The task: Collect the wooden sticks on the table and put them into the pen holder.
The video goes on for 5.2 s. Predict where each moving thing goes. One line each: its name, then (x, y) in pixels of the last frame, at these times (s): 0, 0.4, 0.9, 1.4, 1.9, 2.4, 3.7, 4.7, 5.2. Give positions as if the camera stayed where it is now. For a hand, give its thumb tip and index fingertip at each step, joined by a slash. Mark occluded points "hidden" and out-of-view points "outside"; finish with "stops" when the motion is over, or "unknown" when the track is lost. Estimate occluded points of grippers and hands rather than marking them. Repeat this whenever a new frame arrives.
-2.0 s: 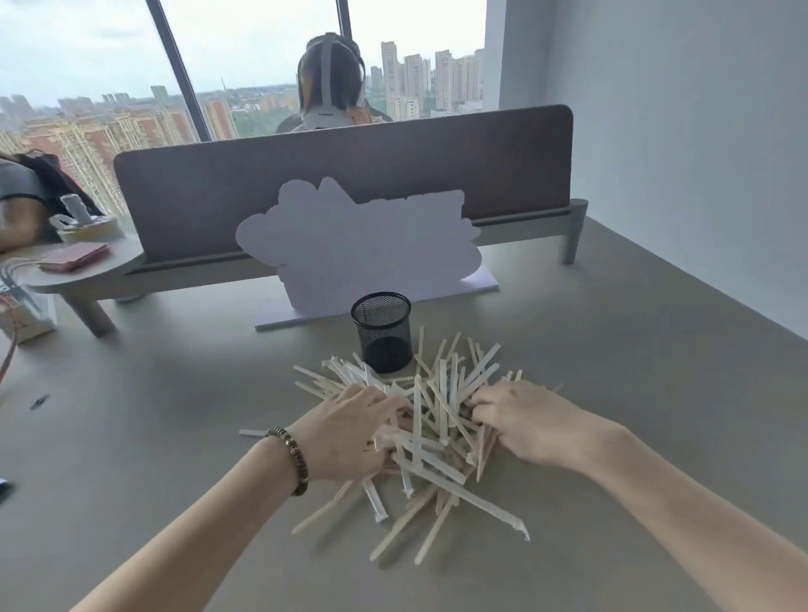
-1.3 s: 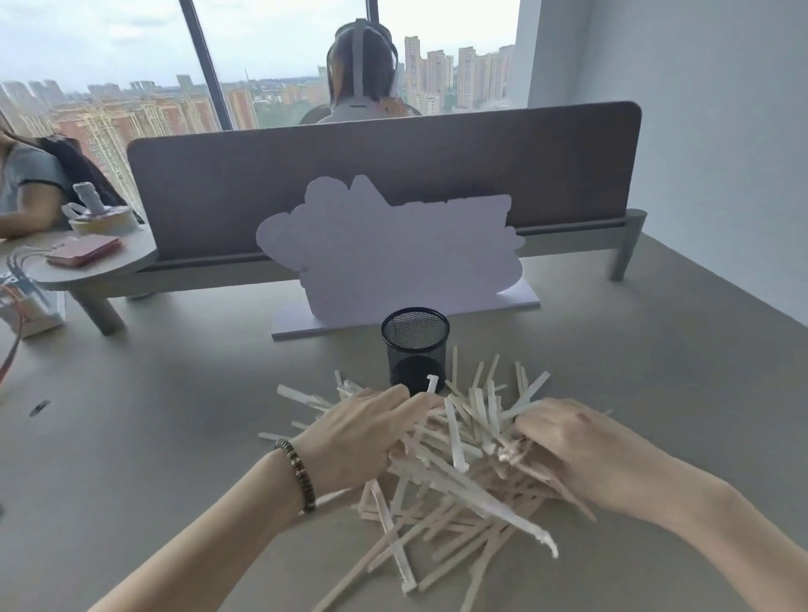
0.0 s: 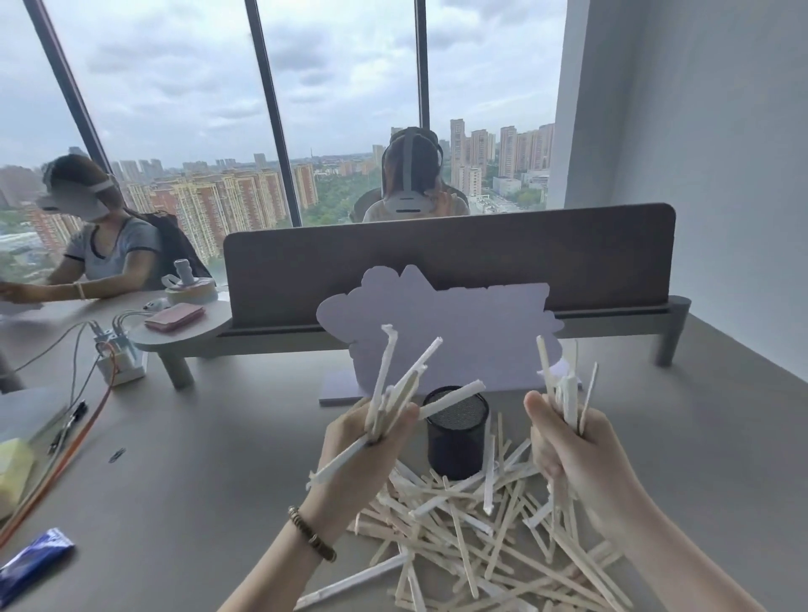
bunch of wooden sticks: (385, 410) (388, 412) (384, 399) (360, 402) (394, 439) (387, 455) (376, 446) (374, 440) (399, 369)
bunch of wooden sticks: (562, 423) (572, 428) (561, 432) (543, 456) (531, 479) (522, 480) (528, 480) (525, 473) (520, 386)
left hand: (413, 406)/(400, 440) (422, 408)/(396, 461) (419, 407)/(391, 465) (390, 401)/(366, 455) (418, 442)/(398, 457) (419, 444)/(399, 472) (411, 420)/(396, 433) (382, 400)/(386, 421) (392, 329)/(424, 337)
right hand: (525, 401)/(566, 460) (534, 403)/(572, 458) (522, 404)/(561, 464) (510, 422)/(546, 472) (486, 463)/(510, 480) (477, 466)/(512, 506) (498, 440)/(522, 492) (511, 413)/(523, 464) (520, 312)/(542, 356)

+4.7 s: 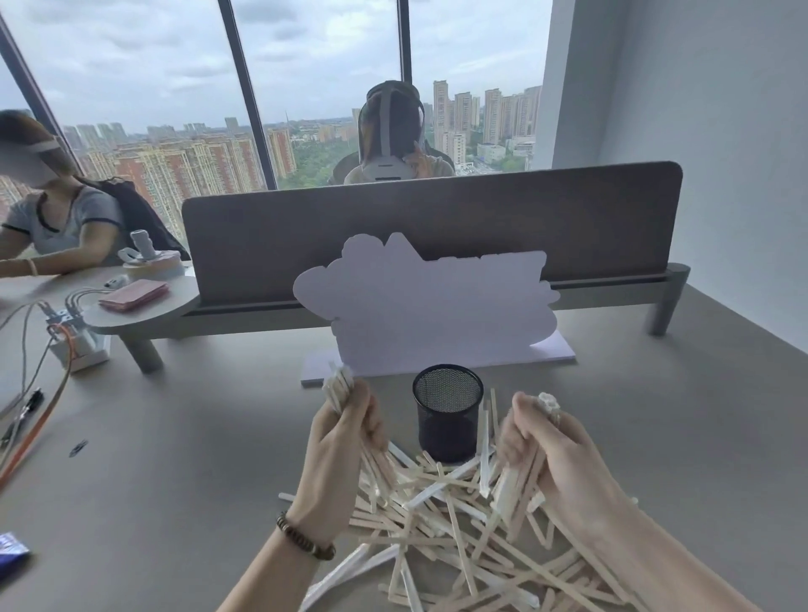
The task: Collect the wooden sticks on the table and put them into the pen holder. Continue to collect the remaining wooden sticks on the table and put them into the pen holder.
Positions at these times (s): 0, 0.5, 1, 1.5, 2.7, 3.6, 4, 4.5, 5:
bunch of wooden sticks: (360, 429) (386, 349) (415, 359) (430, 383) hidden hidden hidden hidden hidden
bunch of wooden sticks: (526, 461) (522, 366) (476, 354) (463, 380) hidden hidden hidden hidden hidden
bunch of wooden sticks: hidden hidden hidden hidden (399, 520) (381, 493) (370, 492) (374, 469) (394, 426)
bunch of wooden sticks: hidden hidden hidden hidden (550, 513) (532, 485) (532, 477) (527, 460) (539, 415)
left hand: (367, 384)/(372, 408) (376, 304)/(413, 313) (416, 320)/(436, 328) (417, 352)/(421, 343) (386, 567)/(397, 500) (361, 500)/(365, 489) (379, 513)/(358, 493) (382, 507)/(378, 455) (379, 459)/(386, 463)
right hand: (511, 395)/(525, 450) (521, 283)/(545, 332) (471, 294)/(454, 322) (481, 317)/(469, 322) (554, 568)/(528, 474) (565, 480)/(545, 480) (556, 481)/(542, 477) (529, 483)/(556, 479) (520, 424)/(572, 471)

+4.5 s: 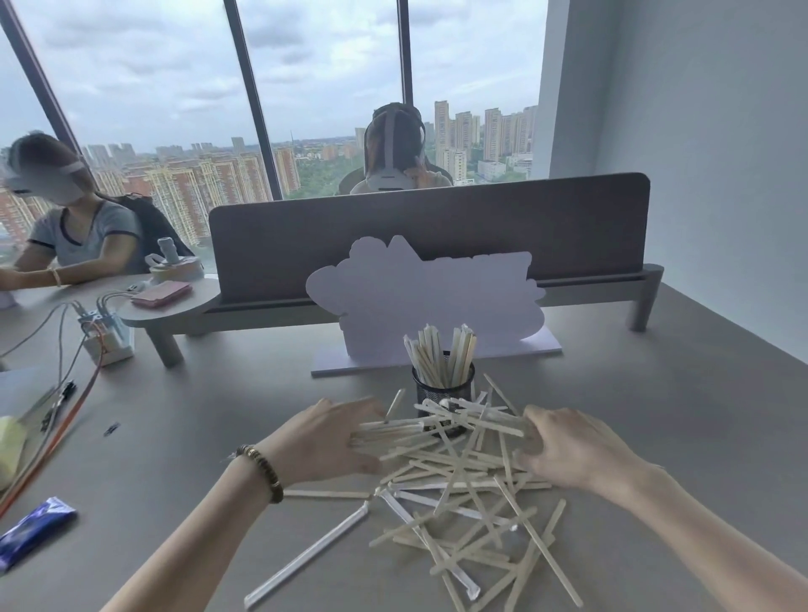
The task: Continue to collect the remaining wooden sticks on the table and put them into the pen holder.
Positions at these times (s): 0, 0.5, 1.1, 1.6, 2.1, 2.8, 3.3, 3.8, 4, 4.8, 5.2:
bunch of wooden sticks: (379, 433) (396, 396) (376, 381) (376, 421) (376, 434) (358, 442) (353, 427) (373, 336) (387, 326) (420, 362) hidden
bunch of wooden sticks: (511, 427) (520, 385) (543, 378) (530, 436) (523, 426) (522, 432) (519, 379) (465, 346) (457, 364) hidden hidden
left hand: (385, 463)/(382, 422) (383, 424)/(389, 428) (410, 383)/(381, 428) (405, 409)/(389, 449) (406, 402)/(388, 426) (366, 394)/(369, 438) (360, 388)/(361, 419) (363, 294)/(347, 317) (378, 283)/(361, 310) (422, 342)/(417, 325) (454, 421)/(442, 392)
right hand: (512, 445)/(536, 441) (503, 392)/(547, 430) (504, 367)/(533, 410) (495, 395)/(532, 440) (487, 390)/(522, 435) (509, 392)/(517, 436) (515, 342)/(523, 365) (460, 322)/(479, 329) (454, 327)/(470, 297) (524, 344)/(524, 377) (497, 438)/(492, 423)

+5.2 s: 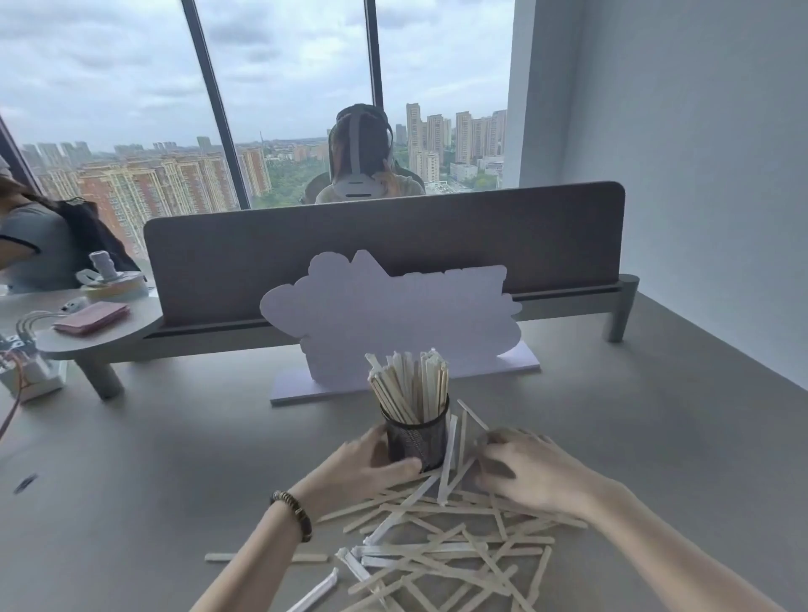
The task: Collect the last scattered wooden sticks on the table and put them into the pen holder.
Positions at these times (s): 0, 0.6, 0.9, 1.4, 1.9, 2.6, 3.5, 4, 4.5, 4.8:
bunch of wooden sticks: hidden hidden hidden (329, 588) (406, 582) (393, 571) (382, 550) (382, 488) (341, 443) (348, 464)
bunch of wooden sticks: hidden hidden hidden (514, 545) (509, 565) (499, 561) (500, 547) (500, 481) (519, 426) (509, 439)
left hand: (426, 466)/(414, 425) (371, 546)/(385, 512) outside/(337, 537) (283, 587)/(311, 588) outside/(423, 527) (375, 578)/(382, 556) (390, 561)/(363, 542) (381, 508)/(335, 527) (375, 446)/(346, 509) (374, 455)/(355, 512)
right hand: (475, 477)/(469, 455) (480, 447)/(449, 435) (503, 457)/(509, 472) (528, 610)/(521, 500) (523, 608)/(505, 539) (514, 561)/(516, 546) (538, 539)/(528, 541) (506, 492)/(536, 521) (478, 406)/(522, 459) (468, 419)/(510, 463)

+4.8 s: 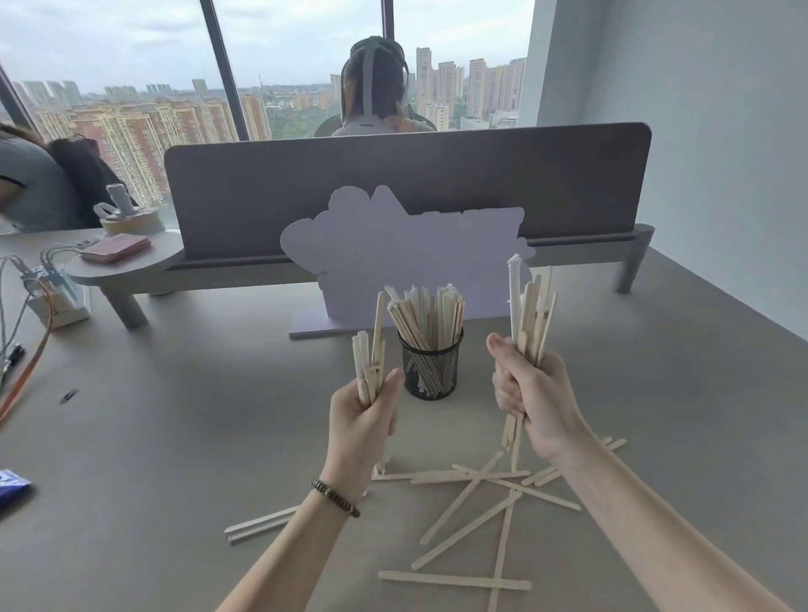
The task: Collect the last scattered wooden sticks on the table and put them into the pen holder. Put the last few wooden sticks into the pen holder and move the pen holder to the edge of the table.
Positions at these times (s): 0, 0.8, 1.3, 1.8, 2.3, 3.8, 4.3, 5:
bunch of wooden sticks: (372, 379) (374, 398) (377, 382) (381, 390) (373, 416) (395, 315) (414, 322) hidden
bunch of wooden sticks: (525, 353) (515, 406) (523, 379) (505, 395) (522, 398) (445, 323) hidden hidden
left hand: (396, 371)/(379, 419) (402, 376)/(385, 419) (410, 351)/(376, 389) (408, 348)/(380, 392) (374, 382)/(370, 406) (389, 289)/(391, 309) (414, 317)/(406, 333) (365, 506)/(375, 464)
right hand: (486, 340)/(524, 377) (488, 366)/(485, 414) (491, 329)/(528, 369) (474, 340)/(509, 380) (508, 366)/(519, 395) (464, 278)/(457, 262) (514, 332)/(491, 333) (563, 534)/(516, 444)

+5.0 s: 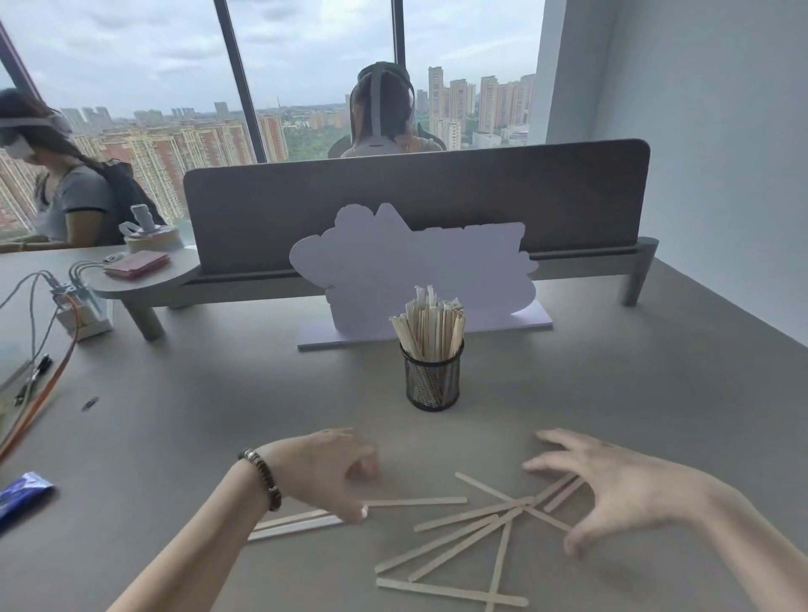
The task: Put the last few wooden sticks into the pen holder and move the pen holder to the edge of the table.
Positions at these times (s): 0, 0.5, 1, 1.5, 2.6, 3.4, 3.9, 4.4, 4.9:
small bunch of wooden sticks: (303, 521) (330, 528) (399, 536) (404, 537) (371, 519) (394, 520) (399, 510) (396, 462) (357, 393)
small bunch of wooden sticks: (559, 491) (545, 481) (533, 477) (485, 458) (489, 514) (480, 519) (478, 519) (478, 483) (497, 456)
left hand: (363, 514)/(375, 474) (323, 507)/(342, 501) (429, 565)/(436, 488) (403, 540)/(423, 519) (392, 555)/(376, 502) (369, 511)/(381, 499) (366, 502)/(383, 494) (371, 469)/(366, 482) (361, 421)/(341, 439)
right hand: (559, 547)/(515, 456) (552, 490)/(552, 476) (551, 492)/(540, 486) (487, 464)/(484, 453) (503, 522)/(487, 490) (508, 512)/(508, 505) (505, 503)/(504, 508) (510, 495)/(496, 505) (519, 491)/(514, 510)

